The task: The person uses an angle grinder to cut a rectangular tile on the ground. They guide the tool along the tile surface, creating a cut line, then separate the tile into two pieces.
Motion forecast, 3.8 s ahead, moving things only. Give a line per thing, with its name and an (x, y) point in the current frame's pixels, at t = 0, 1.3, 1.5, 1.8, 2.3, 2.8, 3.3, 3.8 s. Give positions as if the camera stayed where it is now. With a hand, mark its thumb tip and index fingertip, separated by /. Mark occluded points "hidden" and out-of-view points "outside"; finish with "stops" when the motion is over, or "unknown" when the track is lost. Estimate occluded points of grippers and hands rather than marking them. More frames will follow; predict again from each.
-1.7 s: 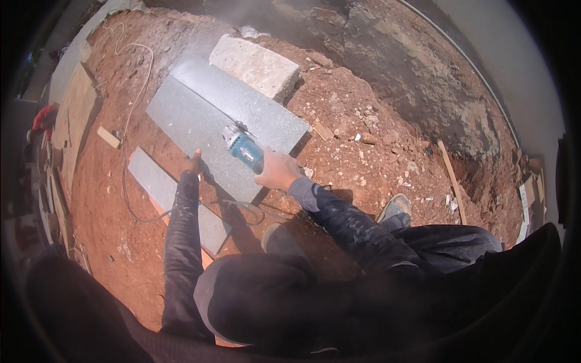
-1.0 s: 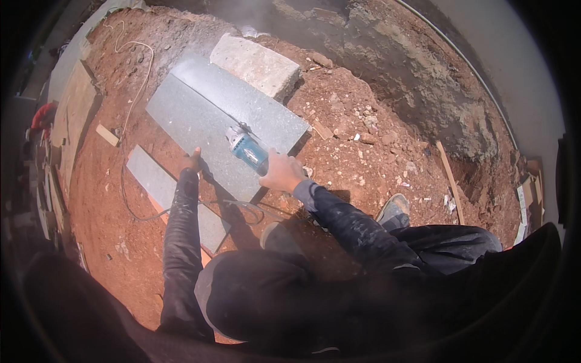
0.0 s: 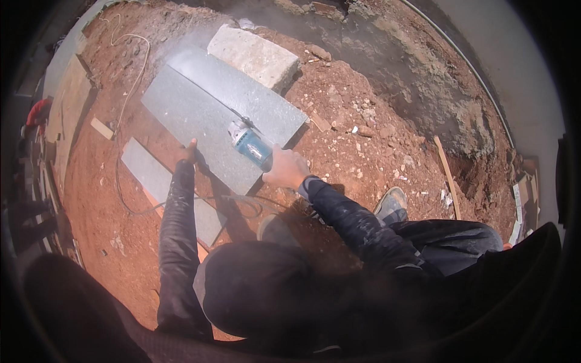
blue angle grinder: (251, 146) (263, 152) (265, 153) (270, 156) (274, 159) (273, 162) (291, 170) (306, 176)
wide gray tile piece: (201, 126) (206, 125) (207, 125) (210, 125) (211, 124) (208, 125) (215, 121) (218, 123)
left hand: (195, 139)/(187, 149) (198, 137)/(187, 146) (199, 137)/(190, 147) (199, 137)/(191, 146) (197, 137)/(192, 147) (196, 136)/(192, 147) (204, 127)/(198, 137) (202, 131)/(196, 140)
right hand: (270, 174)/(280, 154) (279, 181)/(291, 161) (282, 182)/(292, 163) (284, 184)/(295, 165) (287, 189)/(299, 169) (288, 191)/(299, 169) (304, 201)/(314, 183) (318, 210)/(326, 185)

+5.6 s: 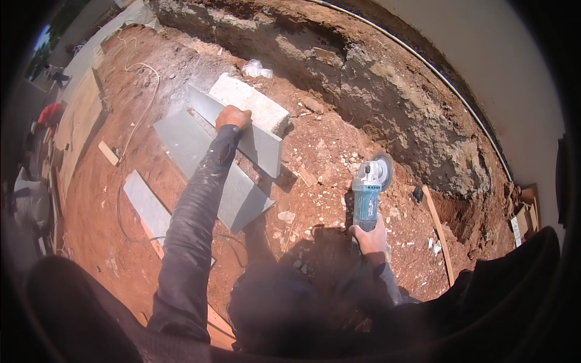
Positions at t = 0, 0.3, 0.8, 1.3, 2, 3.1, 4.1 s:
blue angle grinder: (368, 195) (379, 190) (390, 185) (388, 178) (353, 161) (338, 156) (331, 168)
narrow gray tile strip: (239, 132) (241, 123) (245, 125) (215, 125) (142, 223) (154, 203) (154, 203)
black power cord: (128, 239) (128, 239) (128, 239) (128, 239) (128, 239) (153, 241) (153, 251)
left hand: (245, 115)/(238, 119) (264, 114)/(259, 114) (277, 144)/(275, 151) (230, 142)/(229, 139) (159, 241)/(157, 234) (192, 233)/(186, 235) (226, 208)/(234, 213)
right hand: (353, 226)/(366, 214) (363, 220)/(373, 210) (372, 216)/(382, 207) (371, 210)/(379, 200) (345, 196)/(352, 184) (327, 194)/(335, 182) (319, 206)/(328, 194)

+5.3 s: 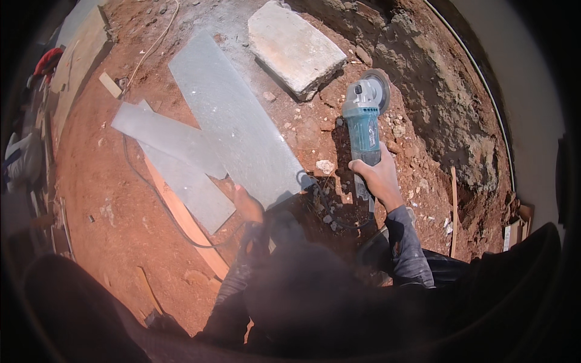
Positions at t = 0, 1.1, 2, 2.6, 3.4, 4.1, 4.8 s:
blue angle grinder: (364, 123) (345, 127) (272, 148) (271, 154) (273, 157) (277, 162) (277, 162)
wide gray tile piece: (234, 122) (220, 112) (211, 107) stops
left hand: (237, 185)/(245, 181) (221, 165)/(225, 168) (213, 160)/(219, 164) stops
right hand: (355, 164)/(364, 149) (339, 167)/(349, 149) (282, 189)/(298, 168) (281, 194)/(296, 173) (284, 194)/(299, 175) (288, 197)/(302, 178) (290, 198)/(303, 179)

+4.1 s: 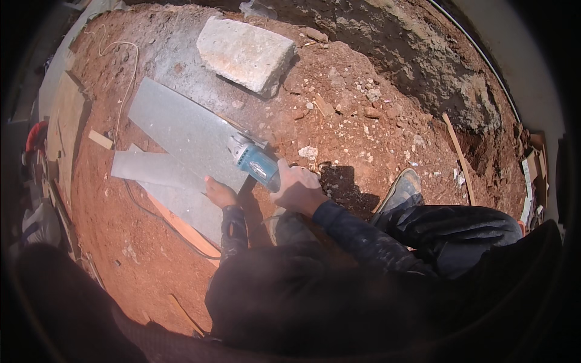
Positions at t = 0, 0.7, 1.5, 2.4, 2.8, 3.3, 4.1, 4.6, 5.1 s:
blue angle grinder: (255, 162) (256, 163) (258, 164) (259, 163) (258, 164) (254, 136) (167, 96) (157, 98) (154, 96)
left hand: (206, 177)/(215, 179) (207, 177)/(216, 180) (207, 178)/(216, 179) (206, 178)/(214, 179) (207, 178)/(213, 178) (213, 176)/(222, 180) (213, 185)/(225, 193) (212, 189)/(225, 196) (215, 189)/(226, 195)
right hand: (275, 192)/(285, 171) (277, 193)/(286, 172) (280, 193)/(288, 171) (281, 195)/(289, 172) (282, 195)/(289, 173) (270, 173)/(283, 149) (181, 120)/(189, 99) (168, 116)/(176, 100) (165, 114)/(173, 97)

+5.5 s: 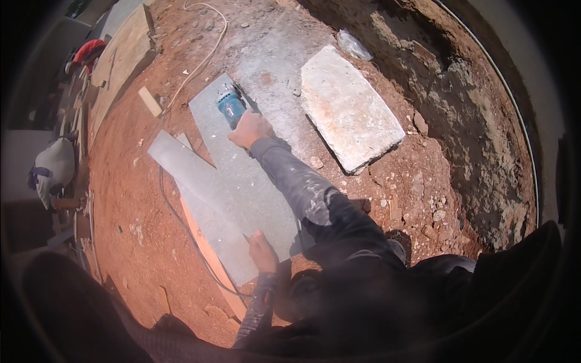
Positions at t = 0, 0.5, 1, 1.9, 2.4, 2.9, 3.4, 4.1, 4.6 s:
blue angle grinder: (232, 106) (234, 109) (233, 107) (236, 112) (240, 119) (243, 124) (245, 129) (249, 135) (252, 139)
right hand: (234, 134)/(252, 117) (237, 138)/(254, 120) (237, 136)/(253, 117) (241, 143)/(258, 124) (244, 149)/(262, 131) (249, 156)/(266, 136) (252, 161)/(269, 140) (257, 167)/(272, 146) (258, 171)/(276, 149)

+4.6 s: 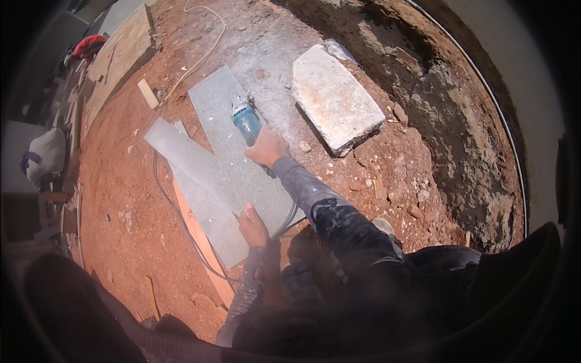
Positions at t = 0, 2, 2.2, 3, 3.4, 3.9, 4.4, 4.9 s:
blue angle grinder: (247, 122) (256, 136) (256, 138) (264, 150) (280, 153) (250, 107) (230, 94) (230, 94)
right hand: (251, 151)/(267, 133) (262, 167)/(276, 149) (263, 168)/(277, 150) (270, 180)/(285, 162) (282, 185)/(299, 169) (250, 136)/(269, 121) (231, 119)/(246, 106) (229, 119)/(247, 104)

